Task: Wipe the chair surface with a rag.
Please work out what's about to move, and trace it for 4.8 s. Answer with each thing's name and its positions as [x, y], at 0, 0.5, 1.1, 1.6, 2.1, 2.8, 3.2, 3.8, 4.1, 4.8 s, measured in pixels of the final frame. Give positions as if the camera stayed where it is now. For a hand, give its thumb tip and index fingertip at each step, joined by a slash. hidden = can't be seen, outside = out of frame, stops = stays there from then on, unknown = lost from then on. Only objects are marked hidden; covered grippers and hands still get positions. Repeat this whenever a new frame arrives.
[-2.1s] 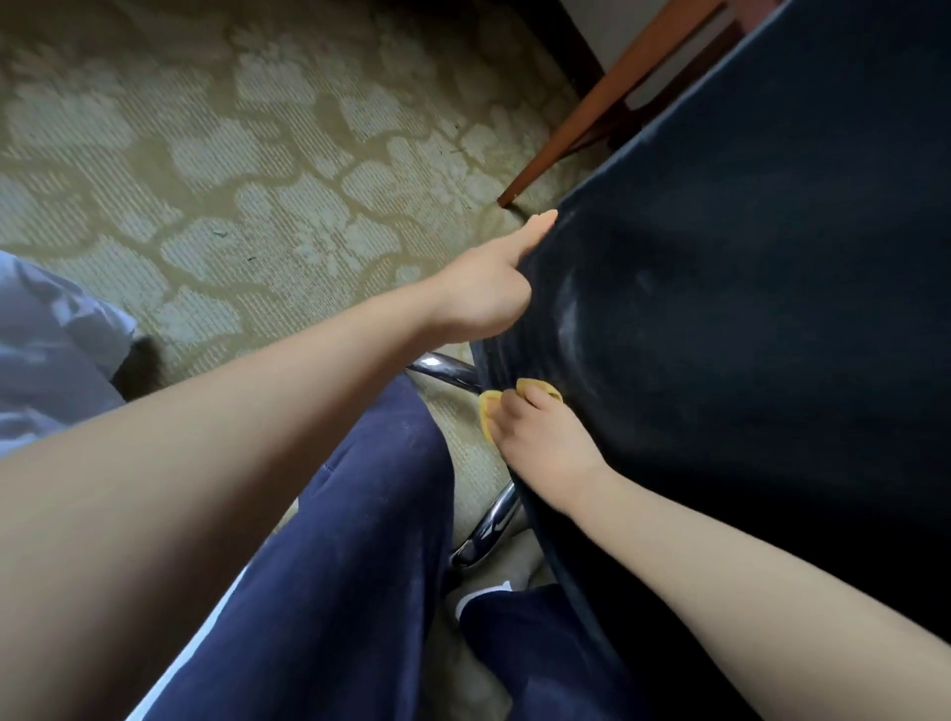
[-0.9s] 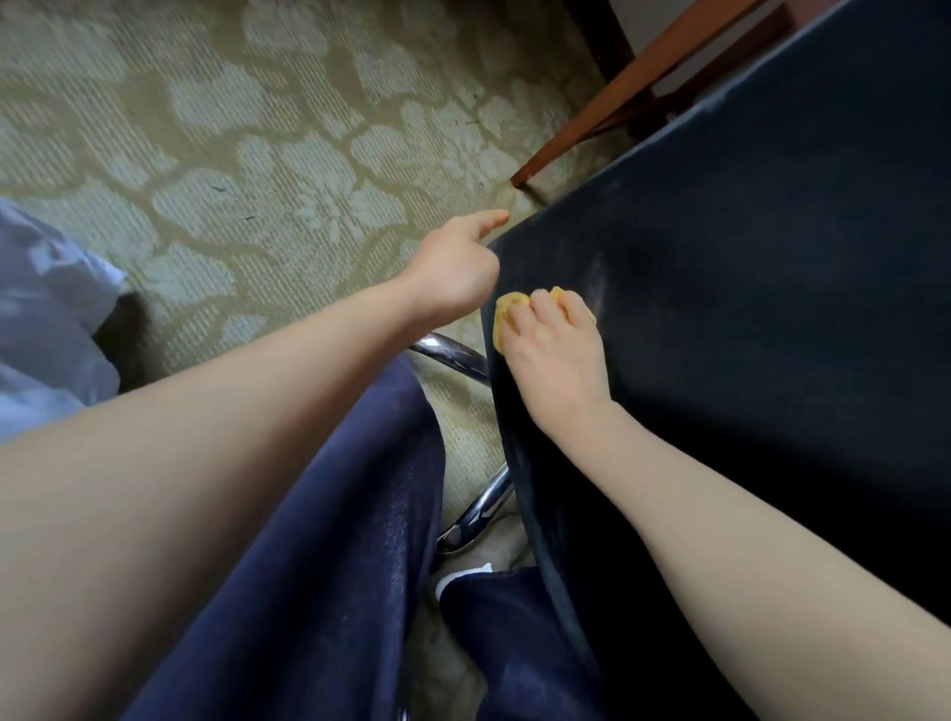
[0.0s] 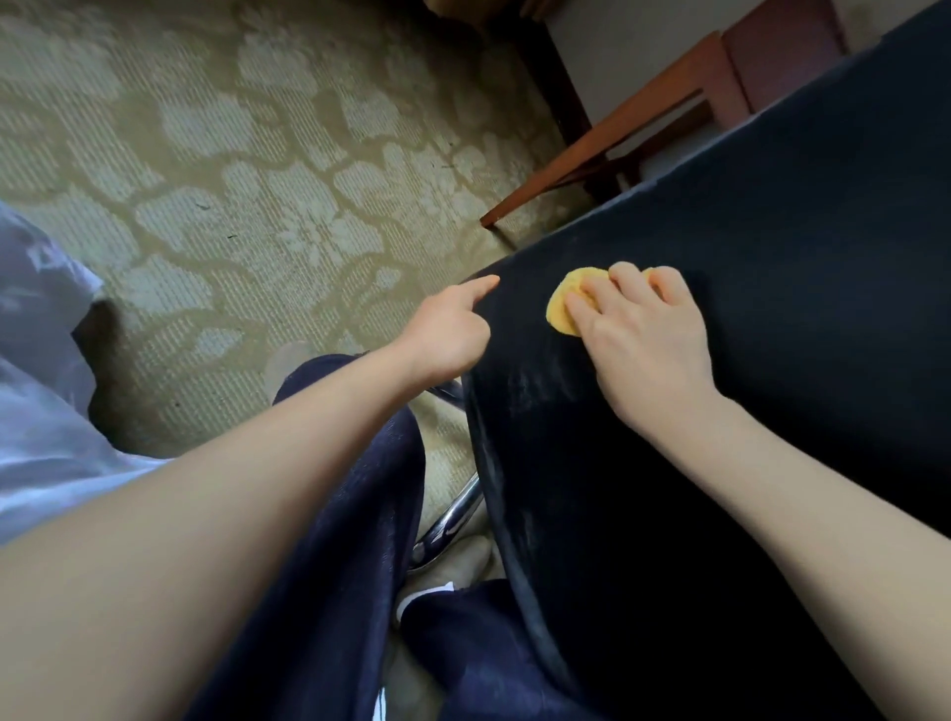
yellow rag: [591, 296] [545, 432] [509, 262] [474, 341] [502, 494] [612, 687] outside hidden hidden hidden
black swivel chair: [736, 394] [739, 378] [673, 366] [673, 366] [673, 366] [772, 403] outside [821, 426] [813, 461] [829, 477]
left hand: [454, 328]/[495, 269] [440, 314]/[476, 255] [414, 255]/[439, 249] [460, 244]/[482, 248] [501, 310]/[530, 293] [611, 472]/[637, 404] [856, 580]/[944, 484] unknown
right hand: [608, 324]/[587, 314] [548, 446]/[537, 444] [528, 285]/[509, 262] [470, 358]/[462, 353] [488, 534]/[477, 499] outside/[599, 715] outside unknown

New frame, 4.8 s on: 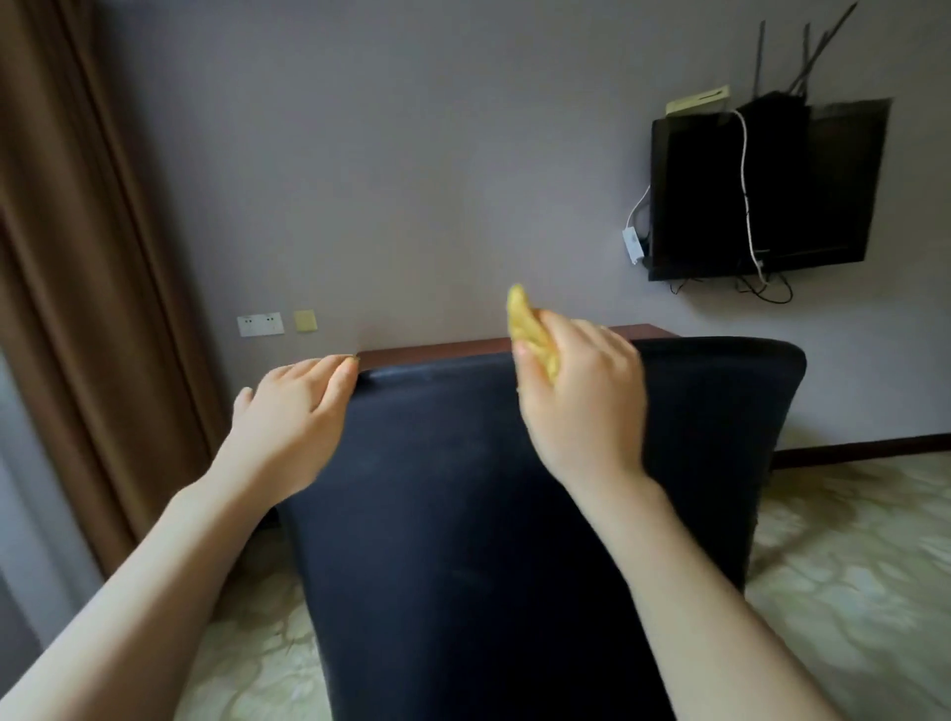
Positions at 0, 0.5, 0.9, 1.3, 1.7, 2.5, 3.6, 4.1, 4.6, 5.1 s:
yellow rag: [532, 333] [453, 358] [576, 304] [484, 244] [476, 121] [532, 194] outside outside outside outside
black swivel chair: [513, 543] [526, 561] [540, 569] [517, 514] [517, 514] [517, 514] hidden hidden hidden hidden
left hand: [339, 357]/[356, 367] [305, 389]/[316, 359] [316, 356]/[348, 300] [466, 230]/[475, 263] [463, 112]/[463, 119] [520, 167]/[532, 169] outside outside outside outside
right hand: [525, 333]/[526, 339] [493, 368]/[454, 345] [561, 309]/[539, 291] [479, 258]/[463, 235] [465, 81]/[460, 88] [556, 168]/[569, 167] outside outside outside outside

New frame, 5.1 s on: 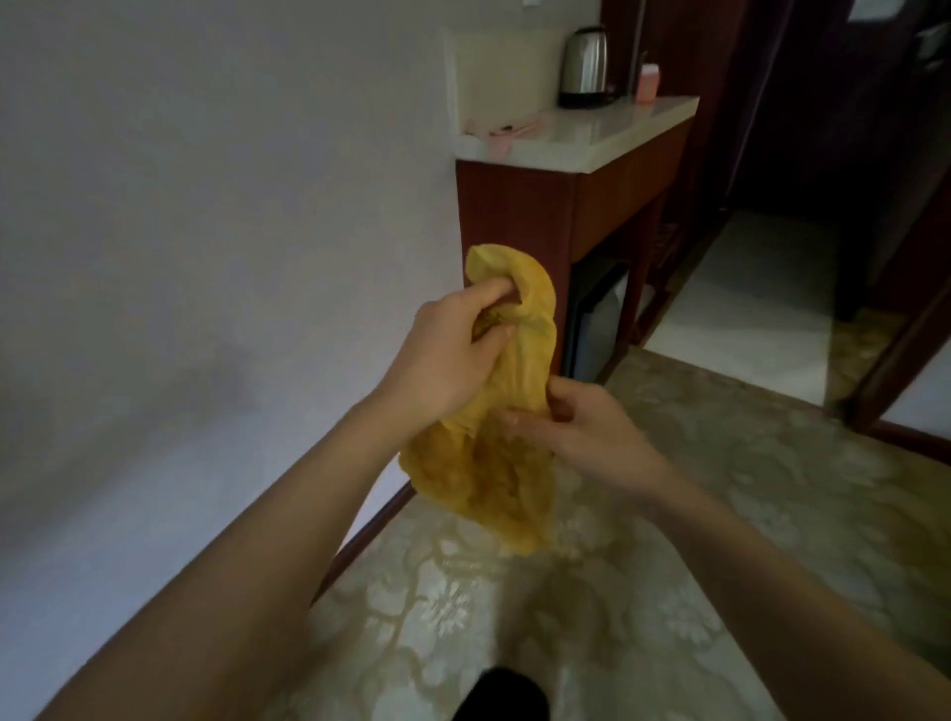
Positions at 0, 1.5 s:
yellow rag: [493, 409] [564, 136]
left hand: [511, 319]/[535, 290] [562, 108]/[551, 96]
right hand: [500, 412]/[501, 401] [572, 109]/[570, 92]

